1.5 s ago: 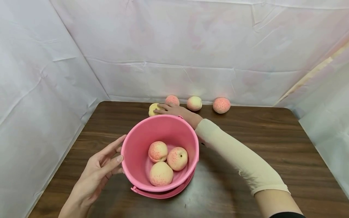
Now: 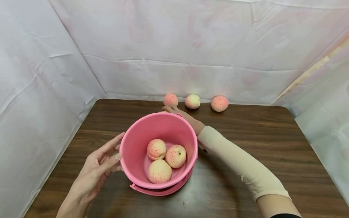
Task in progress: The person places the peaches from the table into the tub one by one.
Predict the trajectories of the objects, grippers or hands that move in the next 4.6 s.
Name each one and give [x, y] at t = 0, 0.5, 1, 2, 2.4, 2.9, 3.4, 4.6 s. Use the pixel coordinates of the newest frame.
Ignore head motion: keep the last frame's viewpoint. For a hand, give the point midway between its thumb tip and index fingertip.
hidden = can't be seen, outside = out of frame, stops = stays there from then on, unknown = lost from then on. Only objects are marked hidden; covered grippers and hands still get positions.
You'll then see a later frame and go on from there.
yellow peach: hidden [173, 110] [181, 104] [176, 109] [166, 124] [164, 140] [167, 143] [167, 142]
right hand: [162, 114] [169, 110] [177, 104] [170, 110] [159, 127] [157, 146] [163, 145] [162, 139]

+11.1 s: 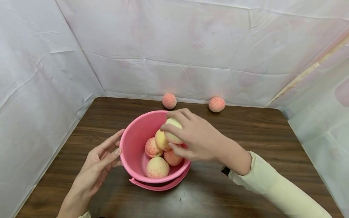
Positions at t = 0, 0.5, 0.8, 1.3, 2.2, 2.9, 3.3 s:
pale cream and pink peach: [174, 131] [168, 152] [170, 158] [171, 162] stops
right hand: [166, 137] [157, 160] [158, 164] [161, 168] [165, 164] [160, 145] [160, 125]

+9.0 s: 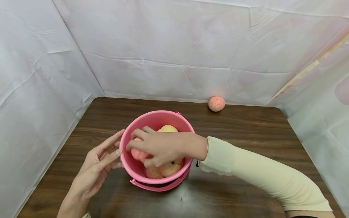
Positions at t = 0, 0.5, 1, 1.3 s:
right hand: [134, 158] [138, 163] [137, 158] [137, 147]

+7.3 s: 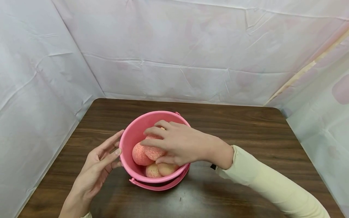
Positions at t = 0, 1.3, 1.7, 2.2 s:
pink plastic bucket: [157, 150] [159, 149] [168, 143] [183, 132]
yellow peach: hidden [169, 137] [177, 132] [191, 123]
pale cream and pink peach: hidden [170, 162] [178, 157] [190, 145]
small pink peach: [143, 154] [144, 153] [153, 147] [166, 135]
large speckled pink peach: hidden [157, 145] [166, 140] [181, 128]

